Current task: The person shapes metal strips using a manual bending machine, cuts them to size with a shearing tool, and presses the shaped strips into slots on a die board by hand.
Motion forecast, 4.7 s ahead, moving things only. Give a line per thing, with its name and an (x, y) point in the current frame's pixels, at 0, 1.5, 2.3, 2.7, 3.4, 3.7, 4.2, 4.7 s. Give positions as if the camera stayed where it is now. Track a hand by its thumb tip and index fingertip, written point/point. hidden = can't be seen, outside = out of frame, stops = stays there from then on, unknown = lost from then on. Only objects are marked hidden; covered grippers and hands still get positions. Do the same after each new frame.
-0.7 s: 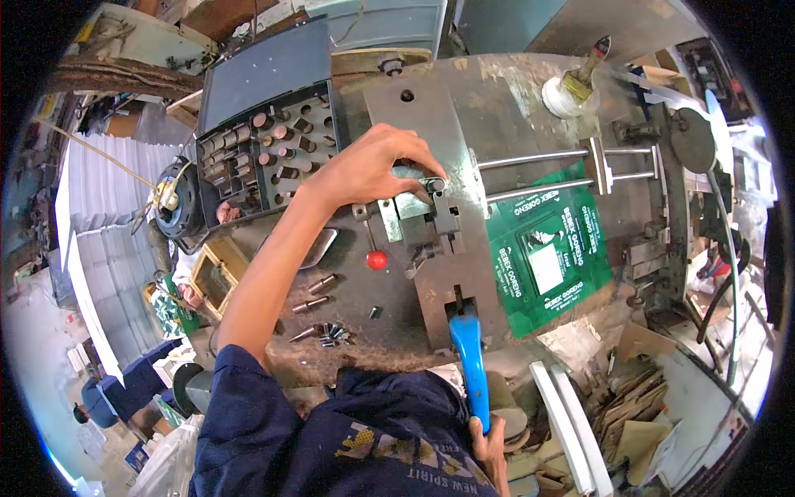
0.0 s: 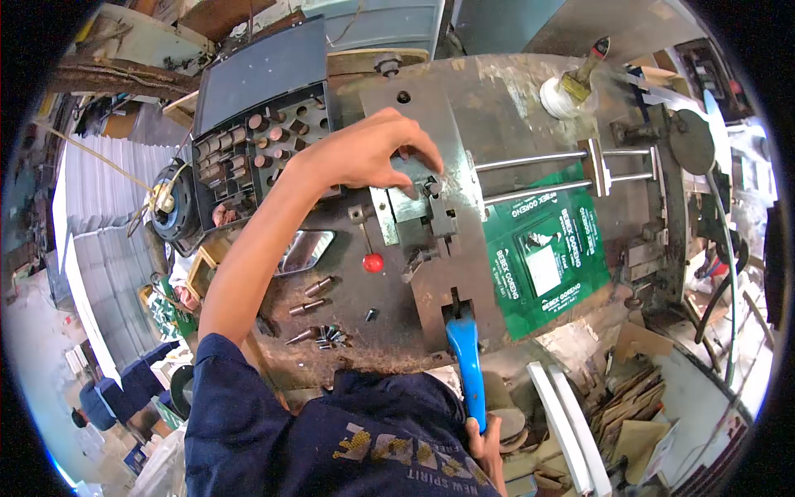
curled metal strip: (430, 185) (431, 189) (433, 188) (432, 186) (431, 189) (435, 189) (446, 186) outside
blue bending machine lever: (470, 369) (466, 370) (467, 370) (468, 369) (464, 369) (464, 369) (467, 372) (488, 465)
left hand: (412, 187)/(437, 174) (414, 189)/(429, 174) (414, 189)/(445, 182) (416, 185)/(452, 168) (415, 193)/(433, 176) (422, 197)/(444, 176) (429, 195)/(457, 179) outside
right hand: (472, 417)/(475, 423) (465, 423)/(477, 418) (468, 419)/(472, 424) (470, 419)/(474, 426) (465, 424)/(475, 419) (461, 426)/(476, 416) (466, 426)/(474, 428) (487, 481)/(516, 468)

